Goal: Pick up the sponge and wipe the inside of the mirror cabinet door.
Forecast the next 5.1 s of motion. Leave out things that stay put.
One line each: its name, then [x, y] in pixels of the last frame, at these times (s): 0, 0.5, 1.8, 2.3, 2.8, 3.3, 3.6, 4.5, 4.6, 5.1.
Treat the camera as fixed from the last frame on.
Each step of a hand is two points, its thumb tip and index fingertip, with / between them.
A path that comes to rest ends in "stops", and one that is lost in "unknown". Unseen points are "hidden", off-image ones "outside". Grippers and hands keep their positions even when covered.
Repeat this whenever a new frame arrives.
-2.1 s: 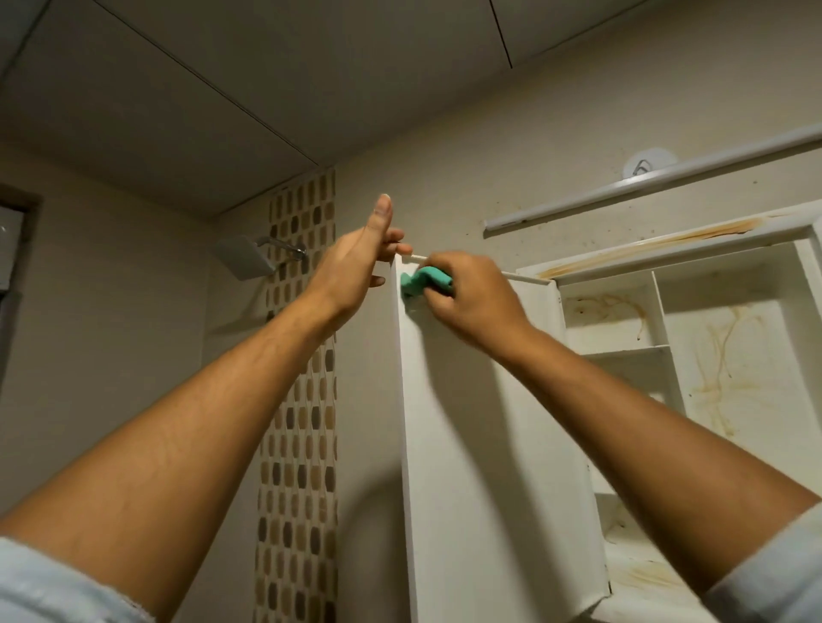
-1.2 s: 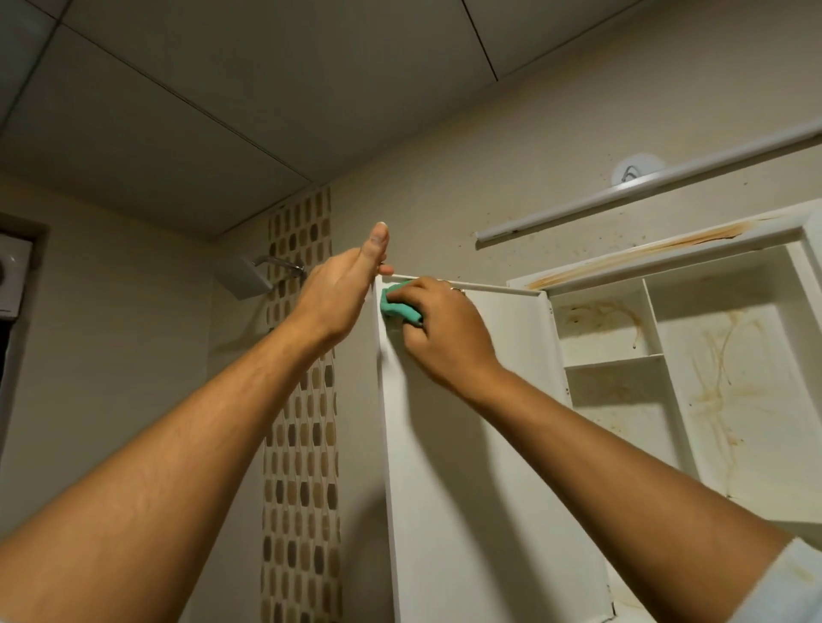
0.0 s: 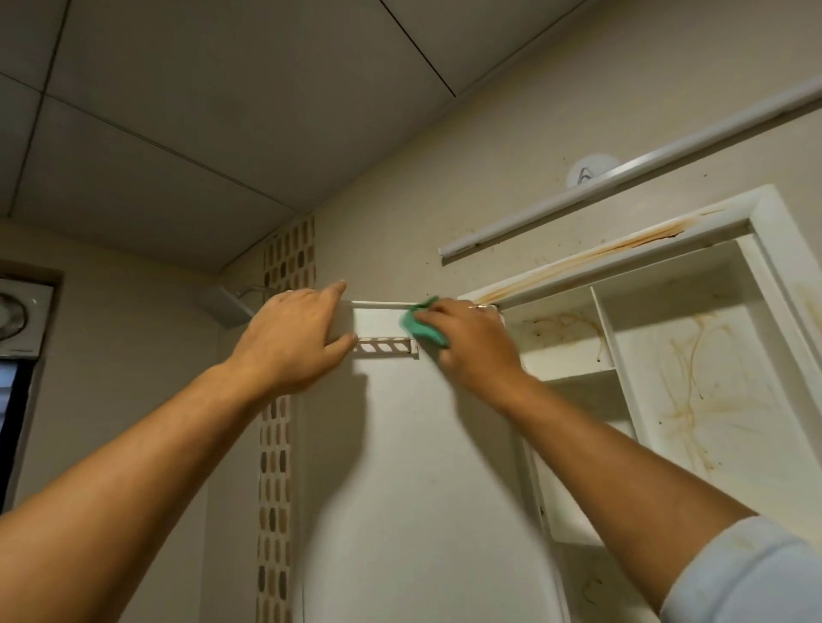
green sponge cloth: [423, 324] [458, 304] [302, 449] outside [357, 468] [308, 569] outside [343, 418] [367, 404] [423, 353]
left hand: [358, 328]/[342, 274] [318, 263]/[325, 257] [242, 328]/[275, 349] [223, 378]/[265, 379] [235, 420]/[267, 407] [232, 423]/[268, 412] [277, 449]/[293, 424] [312, 409]/[313, 357] [311, 408]/[313, 356] [320, 315]/[316, 270]
right hand: [441, 340]/[420, 312] [463, 323]/[449, 303] [307, 478]/[297, 461] outside [372, 456]/[362, 439] [293, 589]/[303, 558] outside [365, 454]/[339, 411] [397, 441]/[363, 408] [428, 374]/[433, 332]

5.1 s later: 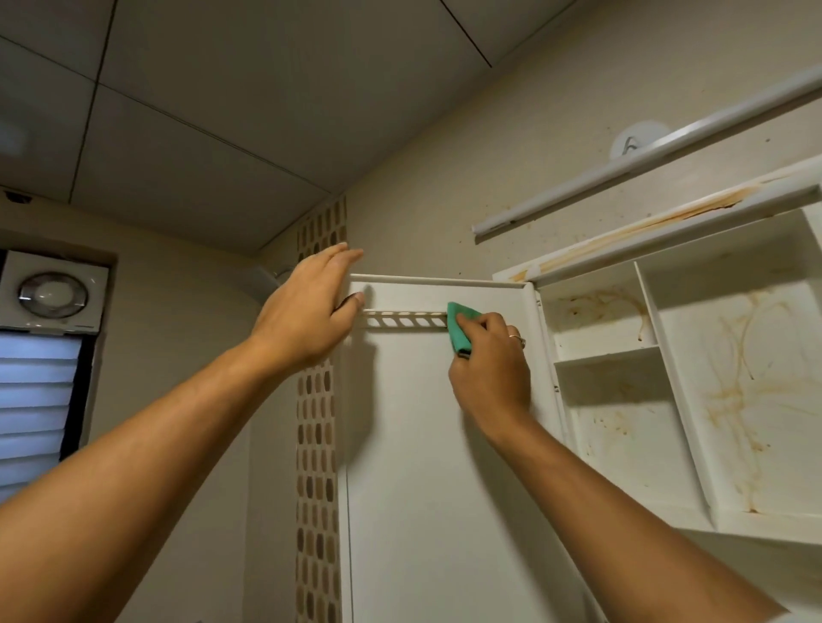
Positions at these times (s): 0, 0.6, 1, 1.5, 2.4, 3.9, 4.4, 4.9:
green sponge cloth: [460, 328] [455, 341] [407, 351] [434, 341] [418, 347] [493, 362] [497, 358] [514, 297]
white mirror cabinet door: [456, 462] [451, 449] [441, 446] [440, 461] [445, 466] [456, 464] [456, 464] [457, 454]
left hand: [361, 289]/[357, 246] [348, 259]/[358, 249] [339, 265]/[359, 264] [330, 250]/[356, 273] [336, 245]/[356, 272] [476, 345]/[473, 298] [483, 343]/[494, 338] [371, 252]/[368, 249]
right hand: [465, 348]/[469, 307] [454, 358]/[456, 323] [426, 365]/[414, 329] [440, 358]/[435, 321] [429, 357]/[429, 329] [476, 322]/[491, 326] [501, 334]/[490, 330] [525, 306]/[525, 297]

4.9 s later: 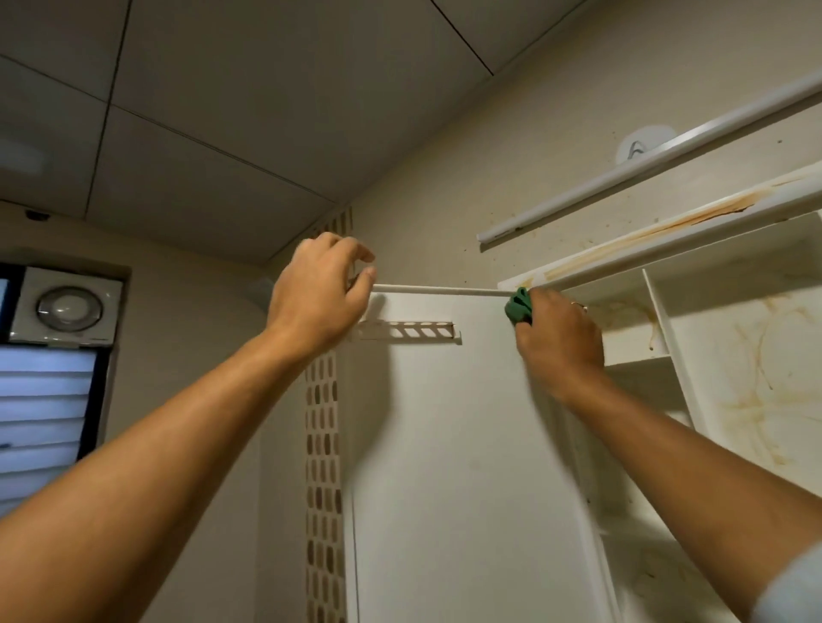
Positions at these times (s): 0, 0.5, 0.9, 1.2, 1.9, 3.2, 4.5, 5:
green sponge cloth: [519, 307] [336, 306] [469, 314] [364, 310] [355, 308] [502, 316] [510, 351] [452, 364]
white mirror cabinet door: [462, 469] [449, 460] [441, 462] [455, 456] [452, 465] [449, 451] [455, 450] [456, 454]
left hand: [371, 265]/[368, 261] [310, 253]/[343, 268] [309, 264]/[344, 288] [320, 259]/[350, 294] [312, 259]/[352, 287] [337, 276]/[353, 291] [334, 293]/[351, 282] [328, 296]/[342, 276]
right hand: [530, 316]/[530, 307] [363, 309]/[346, 307] [494, 323]/[473, 305] [375, 314]/[368, 318] [374, 324]/[359, 322] [513, 336]/[510, 294] [508, 371]/[503, 329] [423, 377]/[435, 344]

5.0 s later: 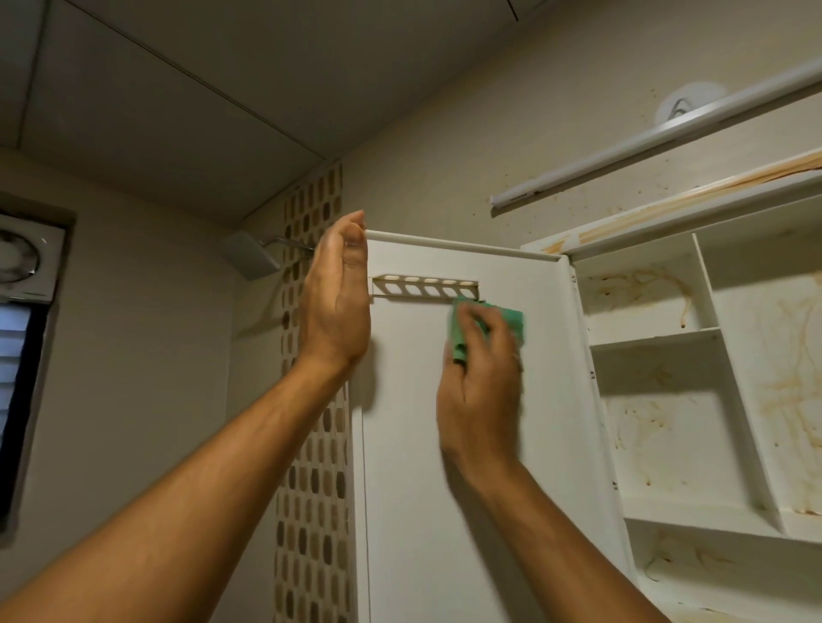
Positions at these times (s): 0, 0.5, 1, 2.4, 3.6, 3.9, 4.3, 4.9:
green sponge cloth: [483, 328] [389, 328] [550, 328] [431, 398] [471, 437] [569, 445] [407, 512] [584, 488]
white mirror cabinet door: [482, 430] [471, 433] [480, 431] [481, 455] [495, 452] [497, 447] [485, 450] [496, 443]
left hand: [352, 227]/[360, 213] [336, 232]/[361, 219] [377, 262]/[340, 221] [371, 323]/[348, 275] [378, 401]/[353, 336] [387, 394]/[352, 335] [344, 407]/[382, 359] [375, 457]/[353, 391]
right hand: [449, 341]/[463, 304] [367, 363]/[367, 305] [557, 356]/[546, 307] [427, 443]/[421, 383] [472, 478]/[472, 416] [551, 481]/[566, 426] [364, 566]/[387, 484] [570, 537]/[583, 480]

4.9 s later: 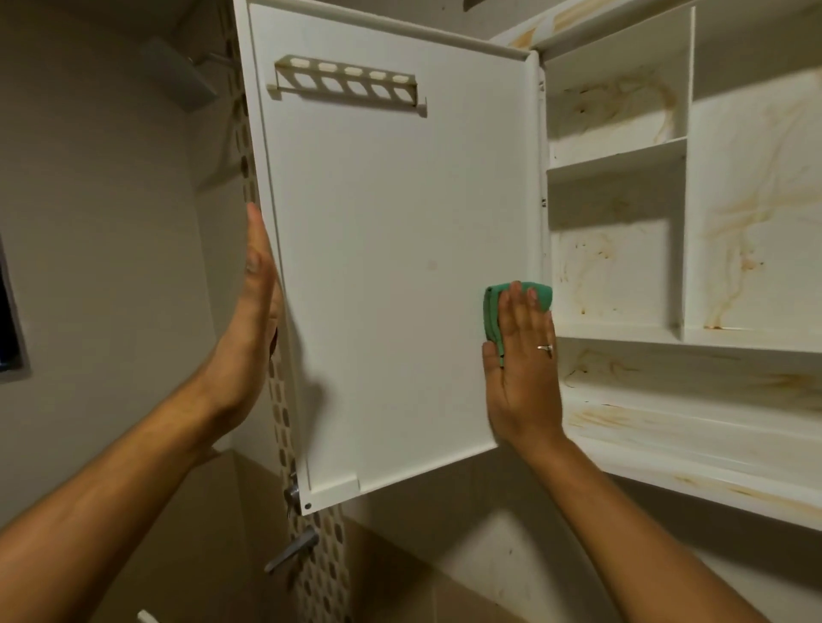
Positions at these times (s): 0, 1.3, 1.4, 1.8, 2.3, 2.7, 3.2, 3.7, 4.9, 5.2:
green sponge cloth: [514, 311] [508, 394] [453, 401] [346, 471] [394, 474] [510, 439] [376, 484] [466, 348] [300, 485] [295, 241]
white mirror cabinet door: [411, 254] [417, 265] [413, 264] [411, 264] [417, 266] [416, 266] [415, 261] [425, 258] [430, 277] [431, 281]
left hand: [261, 252]/[263, 205] [285, 304]/[270, 254] [279, 304]/[268, 255] [289, 339]/[268, 279] [320, 337]/[261, 280] [336, 338]/[258, 282] [343, 342]/[260, 287] [288, 333]/[268, 281] [97, 206]/[166, 209] [104, 8]/[195, 63]
right hand: [495, 351]/[514, 304] [482, 419]/[502, 375] [401, 438]/[419, 386] [341, 513]/[341, 472] [397, 506]/[389, 480] [511, 458]/[504, 445] [390, 470]/[389, 489] [488, 309]/[469, 319] [331, 516]/[293, 513] [321, 227]/[267, 194]

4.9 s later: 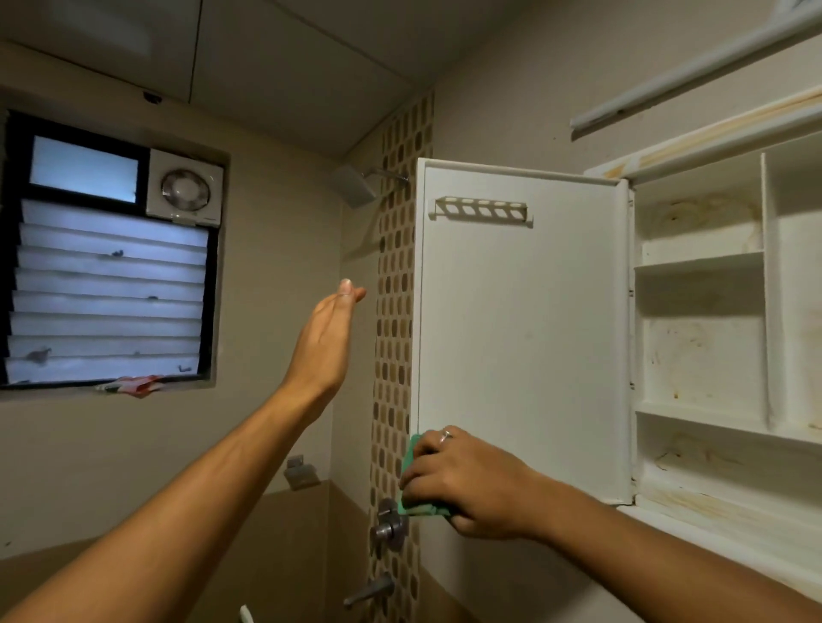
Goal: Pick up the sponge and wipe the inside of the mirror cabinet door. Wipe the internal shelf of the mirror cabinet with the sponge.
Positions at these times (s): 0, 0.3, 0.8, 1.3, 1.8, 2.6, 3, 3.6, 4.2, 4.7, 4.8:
green sponge cloth: [414, 478] [436, 307] [430, 171] [585, 185] [685, 208] [678, 210] [682, 199] [692, 203] [667, 206] [662, 218] [662, 228]
white mirror cabinet door: [524, 340] [525, 343] [519, 330] [517, 332] [500, 295] stops
left hand: [343, 282]/[364, 283] [372, 195]/[395, 205] [367, 127]/[394, 154] [416, 116]/[420, 128] [637, 189]/[644, 164] [616, 192]/[608, 167] [607, 180]/[611, 166] [606, 182]/[608, 167] [613, 181]/[608, 169] stops
right hand: [433, 506]/[406, 498] [453, 300]/[423, 278] [439, 172]/[424, 142] [604, 194]/[583, 165] [697, 189]/[698, 185] [710, 202]/[705, 197] [688, 213]/[681, 207] [710, 215]/[712, 201] [689, 221]/[677, 211] [675, 229]/[662, 227] [681, 237]/[665, 236]

